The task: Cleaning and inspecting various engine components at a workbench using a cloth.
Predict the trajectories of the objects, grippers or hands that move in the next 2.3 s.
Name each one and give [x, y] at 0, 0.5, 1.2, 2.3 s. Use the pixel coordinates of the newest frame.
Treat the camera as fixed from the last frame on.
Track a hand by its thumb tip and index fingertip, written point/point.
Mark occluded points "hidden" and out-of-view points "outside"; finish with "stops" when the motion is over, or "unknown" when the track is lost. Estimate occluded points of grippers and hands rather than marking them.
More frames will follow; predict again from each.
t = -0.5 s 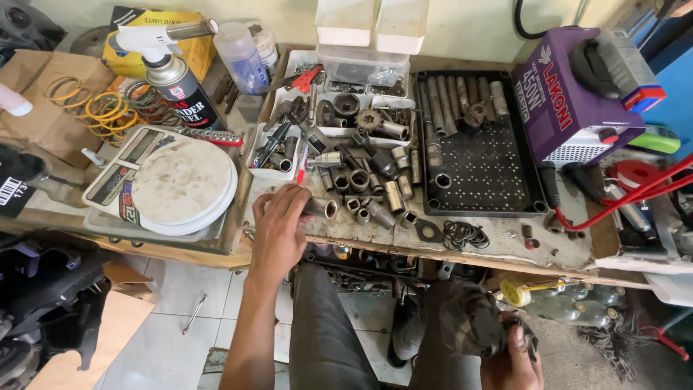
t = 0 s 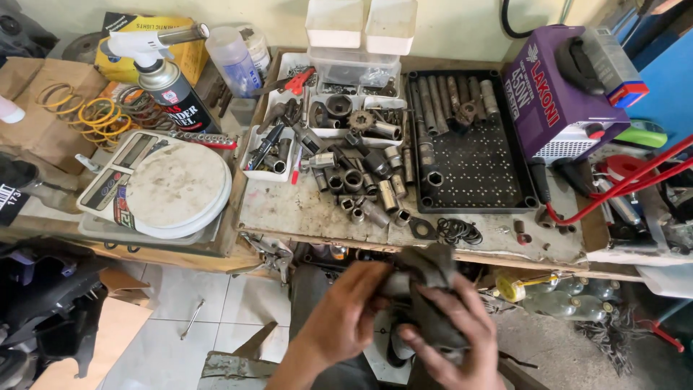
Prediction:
large steel socket: [394, 287] [406, 299] [424, 315] [424, 335]
dark grey cloth rag: [431, 295] [435, 294] [464, 290] [458, 359]
left hand: [370, 306]/[391, 263] [409, 318]/[411, 301] [406, 308]/[415, 307] [414, 313]/[409, 320]
right hand: [405, 334]/[423, 289] [424, 273]/[423, 296] [449, 275]/[444, 263] [440, 372]/[435, 348]

